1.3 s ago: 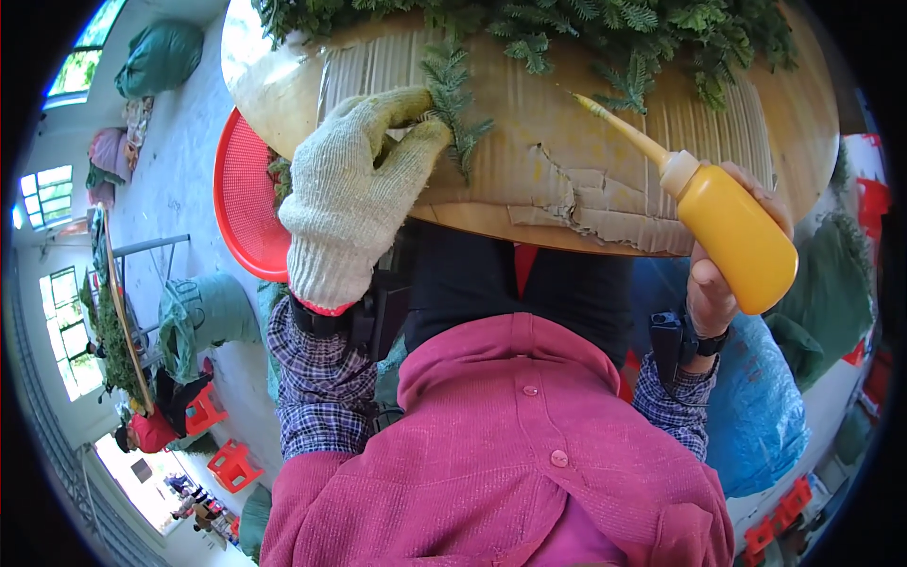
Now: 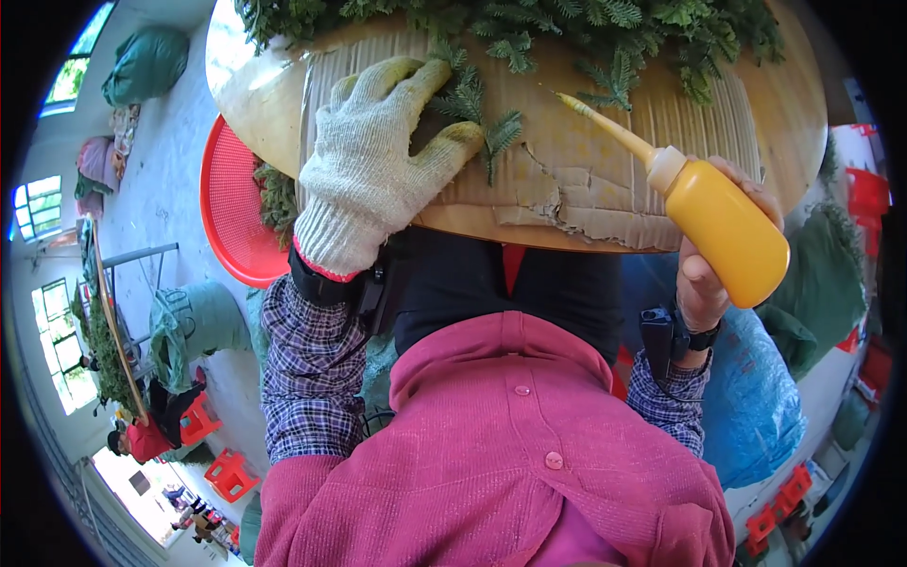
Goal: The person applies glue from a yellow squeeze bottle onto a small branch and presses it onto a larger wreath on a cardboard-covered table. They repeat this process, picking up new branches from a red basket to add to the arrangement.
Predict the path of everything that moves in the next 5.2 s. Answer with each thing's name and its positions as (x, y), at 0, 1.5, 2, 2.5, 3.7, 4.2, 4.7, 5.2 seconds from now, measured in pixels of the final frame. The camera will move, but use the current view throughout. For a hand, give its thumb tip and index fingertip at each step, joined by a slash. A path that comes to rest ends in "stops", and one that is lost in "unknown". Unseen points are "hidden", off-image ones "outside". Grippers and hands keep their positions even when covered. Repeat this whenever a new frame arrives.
yellow squeeze glue bottle: (723, 227) (724, 236) (713, 241) (619, 262) (607, 233) (611, 247) (614, 254) (623, 270)
small forked fir sprig: (472, 108) (485, 115) (493, 127) (489, 106) (483, 101) (483, 104) (490, 104) (493, 107)
left hand: (465, 133)/(438, 67) (453, 114)/(434, 65) (458, 131)/(442, 61) (464, 126)/(425, 57) (480, 130)/(425, 60) (470, 123)/(425, 55) (450, 127)/(443, 92) (472, 124)/(433, 66)
right hand: (682, 281)/(745, 175) (690, 298)/(758, 185) (653, 303)/(741, 197) (542, 311)/(660, 219) (534, 271)/(628, 189) (539, 281)/(638, 203) (543, 276)/(635, 213) (547, 299)/(655, 224)

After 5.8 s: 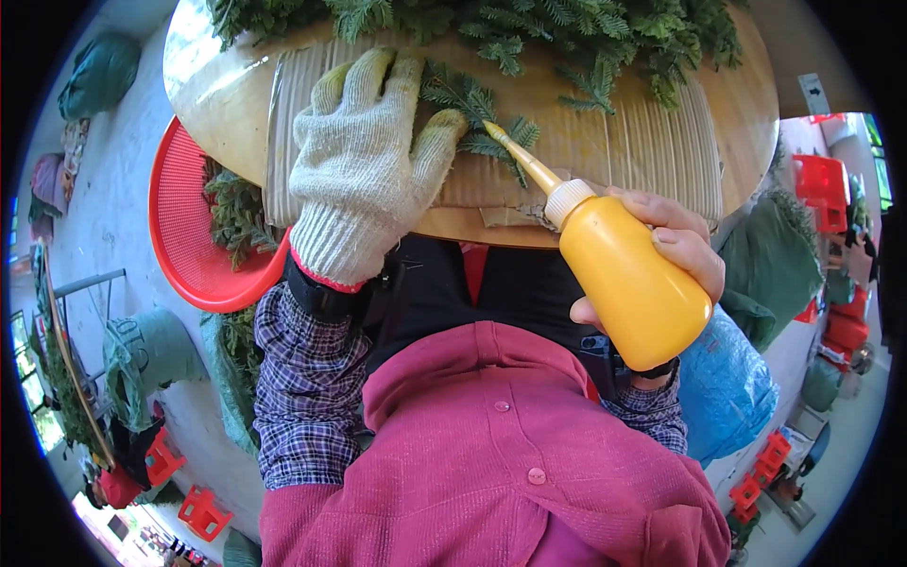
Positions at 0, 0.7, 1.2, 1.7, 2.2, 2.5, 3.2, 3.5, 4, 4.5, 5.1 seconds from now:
yellow squeeze glue bottle: (631, 276) (642, 296) (650, 310) (655, 325) (656, 333) (659, 336) (713, 309) (732, 299) (712, 282) (709, 284) (704, 287)
small forked fir sprig: (475, 111) (477, 116) (480, 117) (478, 121) (478, 123) (476, 120) (510, 146) (432, 126) hidden hidden hidden
left hand: (448, 124)/(413, 66) (446, 125)/(419, 65) (445, 123)/(421, 59) (420, 133)/(424, 96) (414, 144)/(435, 108) (419, 138)/(434, 108) (453, 129)/(469, 74) (337, 138)/(352, 93) (202, 161)/(180, 130) (385, 120)/(416, 57) (405, 110)/(409, 54)
right hand: (551, 309)/(660, 231) (565, 321)/(672, 258) (576, 335)/(682, 278) (580, 341)/(685, 295) (590, 355)/(684, 307) (592, 361)/(687, 311) (651, 354)/(746, 275) (697, 358)/(757, 259) (676, 347)/(737, 243) (653, 341)/(739, 252) (645, 345)/(740, 252)

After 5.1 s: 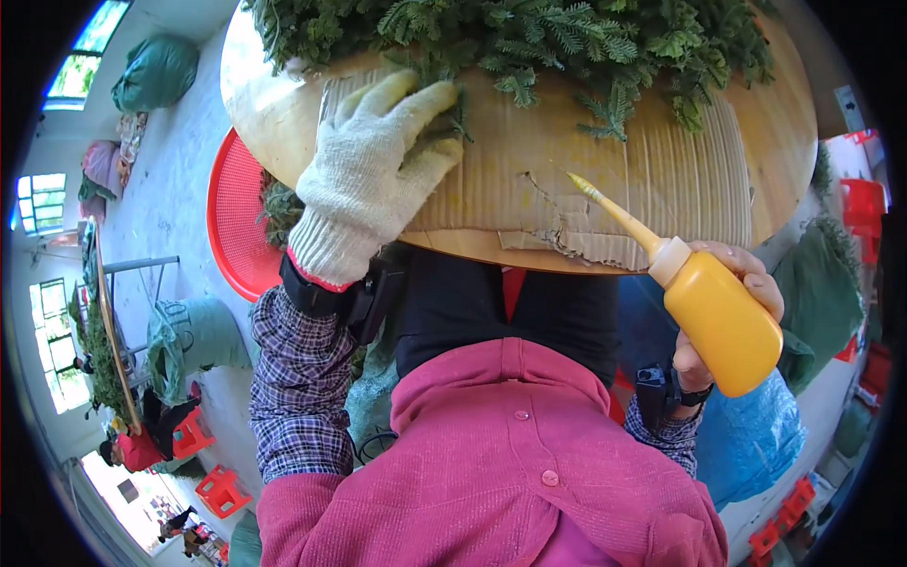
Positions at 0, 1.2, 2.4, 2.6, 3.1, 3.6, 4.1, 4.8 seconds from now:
yellow squeeze glue bottle: (719, 318) (606, 238) (564, 225) (569, 227) (585, 233) (601, 244) (608, 256) (626, 280)
small fan-shaped fir sprig: (445, 105) (469, 124) stops
left hand: (437, 137)/(437, 86) (460, 148)/(419, 93) (463, 148)/(423, 95) (460, 147)/(422, 92) (465, 148)/(422, 94) (467, 149)/(419, 96) stops
right hand: (656, 373)/(757, 282) (533, 279)/(623, 182) (508, 254)/(575, 178) (514, 255)/(580, 178) (526, 261)/(597, 185) (536, 277)/(613, 197) (544, 289)/(624, 212) (560, 309)/(645, 240)

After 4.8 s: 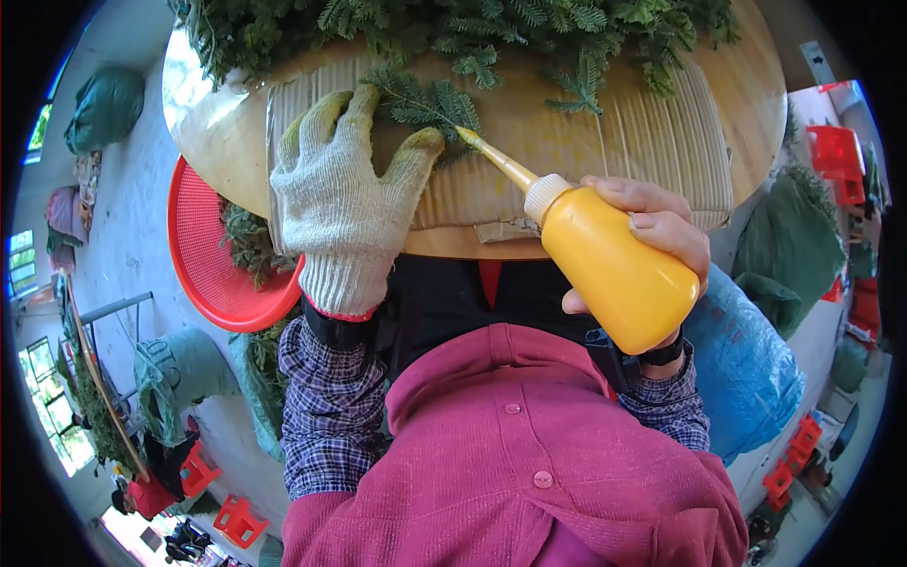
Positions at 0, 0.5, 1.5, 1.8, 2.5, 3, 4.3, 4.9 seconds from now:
yellow squeeze glue bottle: (615, 264) (625, 273) (641, 305) (648, 310) (694, 295) (697, 265) (704, 209) (681, 140)
small fan-shaped fir sprig: (428, 109) (429, 110) (431, 113) (434, 113) (443, 133) hidden hidden hidden
right hand: (548, 300)/(633, 222) (556, 311)/(644, 236) (572, 334)/(662, 273) (578, 340)/(669, 279) (633, 335)/(722, 259) (635, 309)/(721, 230) (682, 246)/(727, 177) (666, 183)/(708, 107)

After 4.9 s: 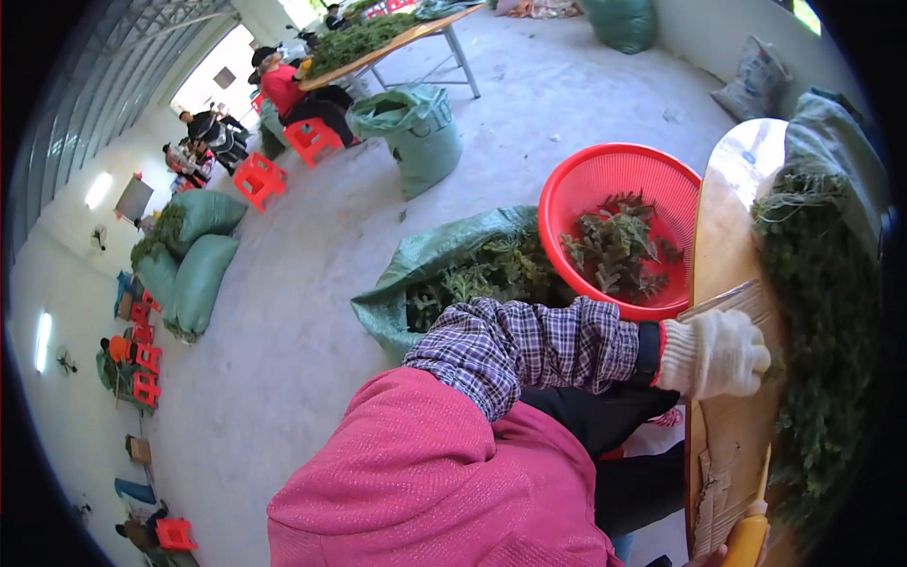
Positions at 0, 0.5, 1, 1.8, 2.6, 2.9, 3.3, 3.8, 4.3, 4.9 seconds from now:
yellow squeeze glue bottle: (745, 541) (748, 536) (752, 531) (734, 550) (732, 550) (731, 549) (730, 548) (728, 498) (731, 484) (723, 495)
small bushy fir sprig: (774, 373) (764, 389) (765, 389) (742, 395) stops
left hand: (734, 383)/(738, 376) (719, 423)/(722, 418) (714, 448)/(734, 425) (725, 407)/(769, 381) (717, 414)/(775, 350) (721, 413)/(774, 366) stops
right hand: (723, 544)/(764, 549) (725, 525)/(768, 518) (733, 506)/(767, 489) (704, 549)/(761, 546) (693, 545)/(757, 546) unknown

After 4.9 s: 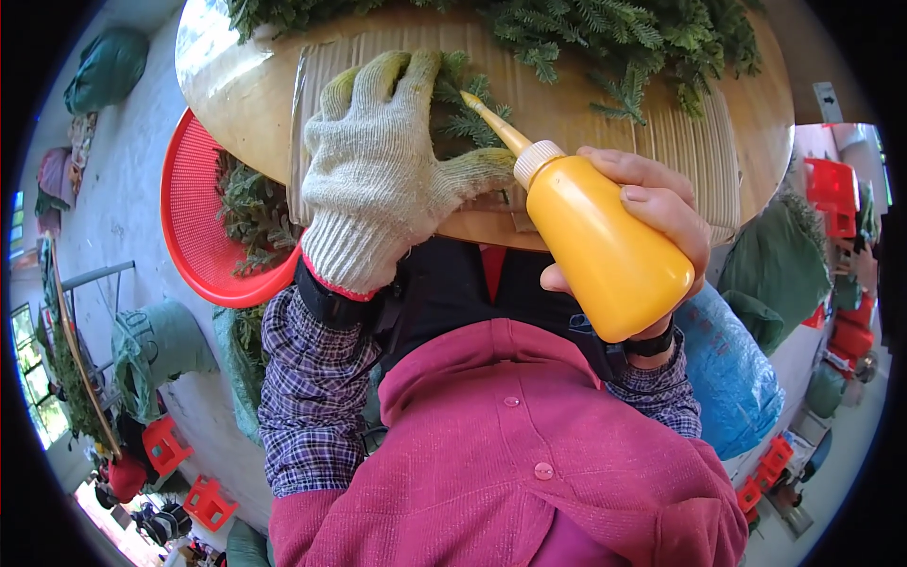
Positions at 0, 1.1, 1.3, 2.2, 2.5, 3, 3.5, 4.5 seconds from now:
yellow squeeze glue bottle: (605, 242) (619, 285) (620, 290) (623, 306) (620, 318) (616, 334) (614, 352) hidden
left hand: (485, 149)/(433, 53) (485, 159)/(432, 52) (476, 154)/(427, 51) (452, 132)/(447, 90) (458, 138)/(432, 59) (458, 136)/(433, 59) (461, 135)/(423, 57) (426, 133)/(447, 104)
right hand: (528, 271)/(631, 195) (543, 307)/(648, 246) (544, 313)/(650, 254) (547, 323)/(652, 274) (547, 334)/(650, 286) (550, 351)/(640, 309) (561, 358)/(628, 331) unknown

